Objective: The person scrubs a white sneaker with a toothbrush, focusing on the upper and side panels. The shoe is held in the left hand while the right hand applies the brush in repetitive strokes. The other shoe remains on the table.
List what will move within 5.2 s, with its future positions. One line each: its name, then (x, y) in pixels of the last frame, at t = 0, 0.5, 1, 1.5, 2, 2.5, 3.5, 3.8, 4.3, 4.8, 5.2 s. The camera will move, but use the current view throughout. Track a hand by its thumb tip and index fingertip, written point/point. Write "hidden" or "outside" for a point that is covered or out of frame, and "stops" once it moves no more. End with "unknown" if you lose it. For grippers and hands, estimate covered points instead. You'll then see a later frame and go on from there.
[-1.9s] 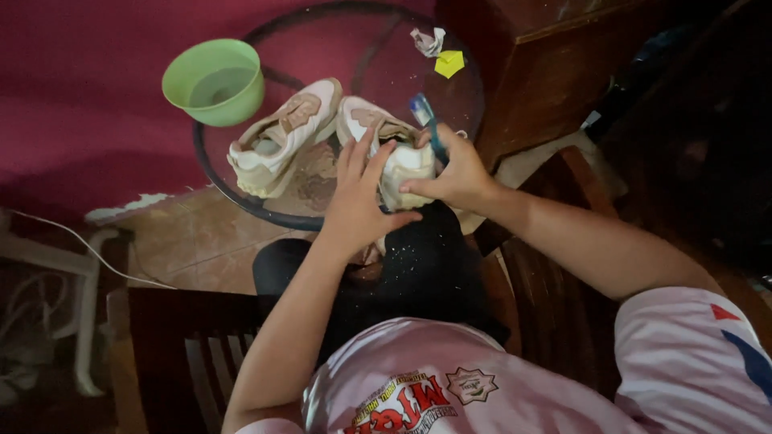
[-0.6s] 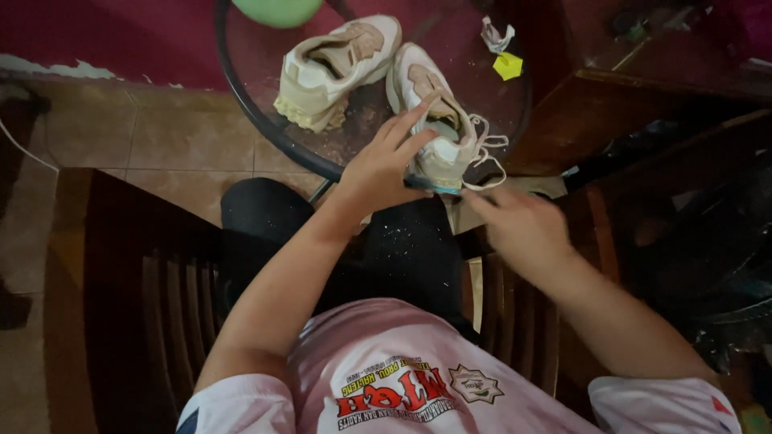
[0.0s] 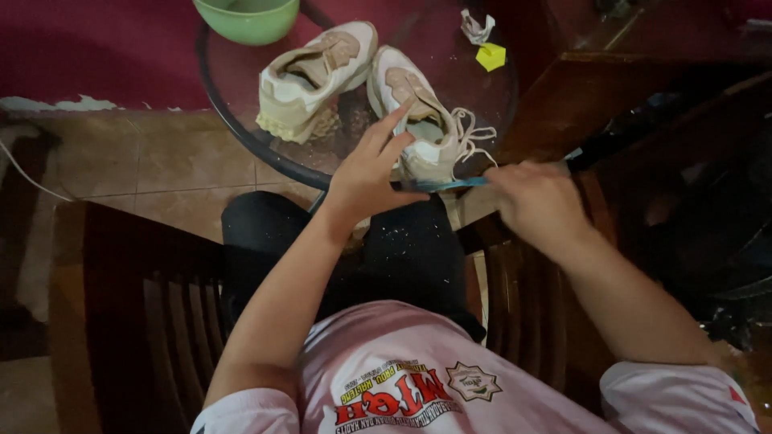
white and beige sneaker: (414, 115) (419, 118) (422, 115) (424, 117) (429, 111) (421, 112) (424, 113) (397, 110) (387, 110) (395, 114) (399, 113)
blue toothbrush: (461, 183) (474, 174) (483, 162) (478, 162) (440, 173) (445, 179) (420, 176) (436, 150) (421, 165) (433, 156) (444, 155)
left hand: (433, 194)/(415, 137) (436, 196)/(411, 141) (432, 194)/(408, 142) (414, 195)/(397, 139) (430, 205)/(421, 126) (418, 191)/(418, 133) (405, 190)/(382, 123) (376, 187)/(333, 113) (370, 179)/(319, 115) (380, 179)/(329, 108) (384, 180)/(336, 104)
right hand: (502, 187)/(488, 176) (509, 171)/(490, 163) (508, 161)/(501, 152) (499, 160)/(492, 154) (474, 168)/(464, 165) (481, 187)/(463, 164) (460, 170)/(438, 158) (467, 155)/(454, 151) (456, 162)/(446, 148) (462, 153)/(457, 147) (468, 147)/(462, 146)

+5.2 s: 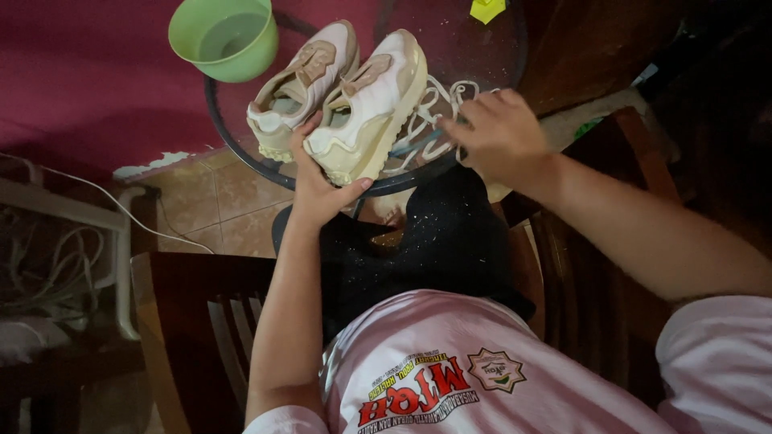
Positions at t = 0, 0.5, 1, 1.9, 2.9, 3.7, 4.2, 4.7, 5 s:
blue toothbrush: (428, 140) (427, 146) (428, 147) (432, 141) (409, 138) (412, 141) (414, 140) (403, 164) (413, 149)
right hand: (451, 125)/(446, 126) (455, 130)/(445, 129) (451, 132)/(441, 129) (467, 136)/(445, 128) (450, 142)/(433, 137) (451, 136)/(426, 129) (456, 139)/(427, 126) (432, 154)/(415, 152) (449, 154)/(424, 131)

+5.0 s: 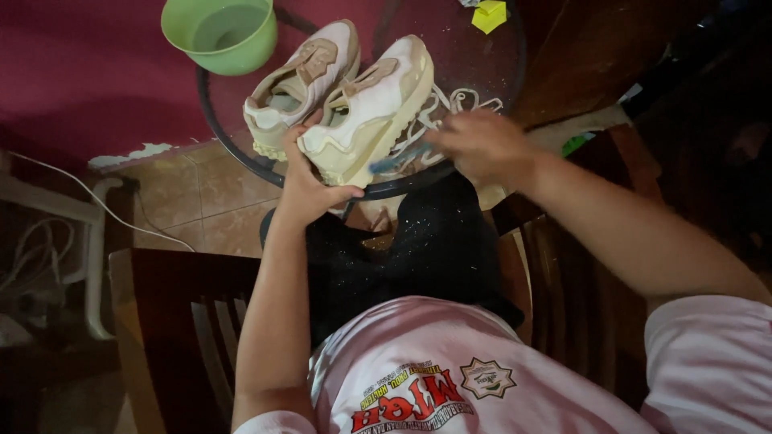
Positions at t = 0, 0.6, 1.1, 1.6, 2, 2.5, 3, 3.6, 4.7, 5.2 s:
white and beige sneaker: (369, 113) (373, 113) (374, 114) (371, 115) (371, 113) (371, 113) (369, 112) (369, 112) (383, 118) (390, 121)
blue toothbrush: (413, 153) (396, 170) (407, 162) (427, 129) (441, 113) (435, 123) (428, 121) (435, 118) (393, 146) (413, 112)
left hand: (367, 196)/(309, 127) (367, 196)/(311, 131) (360, 192)/(313, 126) (357, 188)/(310, 129) (356, 187)/(308, 127) (355, 184)/(309, 129) (352, 182)/(306, 127) (351, 181)/(305, 123) (363, 193)/(316, 123) (372, 195)/(334, 134)
right hand: (448, 161)/(424, 136) (433, 158)/(416, 153) (451, 140)/(434, 148) (459, 130)/(439, 115) (479, 118)/(461, 100) (464, 118)/(454, 113) (464, 120)/(447, 108) (468, 120)/(455, 105) (431, 144)/(418, 135) (441, 129)/(424, 112)

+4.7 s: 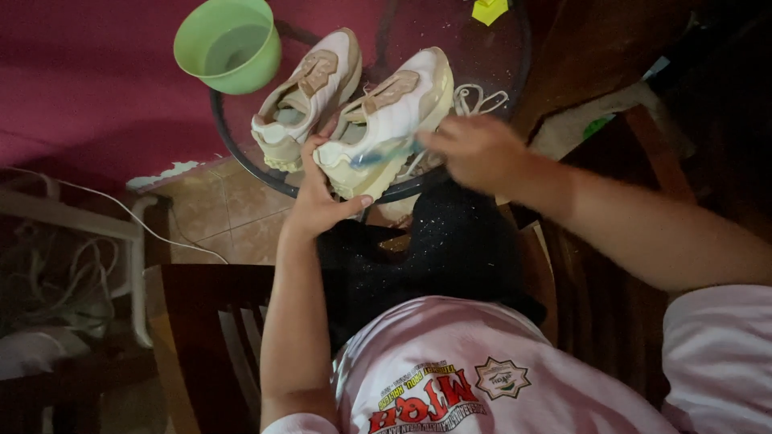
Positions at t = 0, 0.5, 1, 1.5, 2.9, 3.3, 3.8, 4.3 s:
white and beige sneaker: (386, 123) (391, 126) (386, 122) (391, 130) (388, 127) (386, 118) (387, 119) (405, 118)
blue toothbrush: (398, 149) (415, 114) (397, 165) (420, 119) (430, 133) (435, 111) (456, 119) (447, 110)
left hand: (371, 198)/(322, 133) (379, 200)/(338, 144) (374, 196)/(328, 134) (374, 202)/(332, 140) (370, 200)/(322, 134) (367, 189)/(333, 131) (371, 197)/(331, 128) (374, 182)/(333, 116)
right hand: (436, 145)/(423, 136) (445, 128)/(426, 113) (439, 146)/(422, 138) (456, 123)/(440, 110) (457, 125)/(446, 114) (473, 102)/(452, 92) (482, 108)/(477, 101) (475, 105)/(469, 97)

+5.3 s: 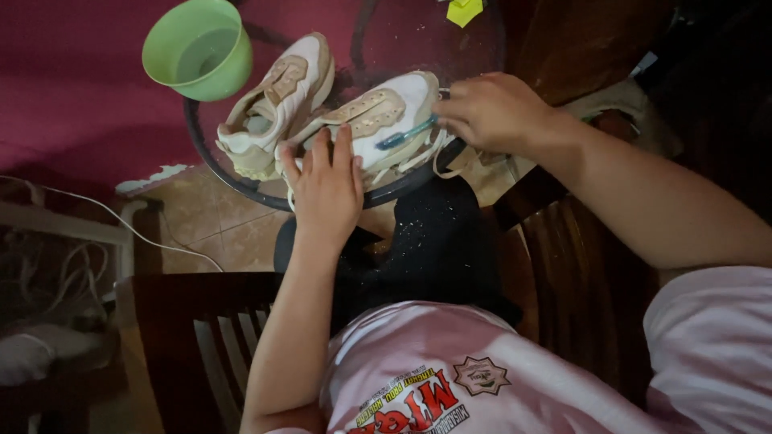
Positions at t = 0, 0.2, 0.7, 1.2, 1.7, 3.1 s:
blue toothbrush: (417, 129) (421, 105) (421, 121) (436, 111) (455, 89) (410, 141)
left hand: (357, 158)/(345, 127) (356, 158)/(341, 123) (354, 158)/(347, 127) (355, 158)/(352, 128) (353, 158)/(350, 127) (335, 137)/(331, 110)
right hand: (446, 118)/(439, 113) (450, 105)/(452, 101) (450, 118)/(450, 116) (468, 107)/(465, 116) (476, 90)/(484, 93) (444, 129)/(436, 128)

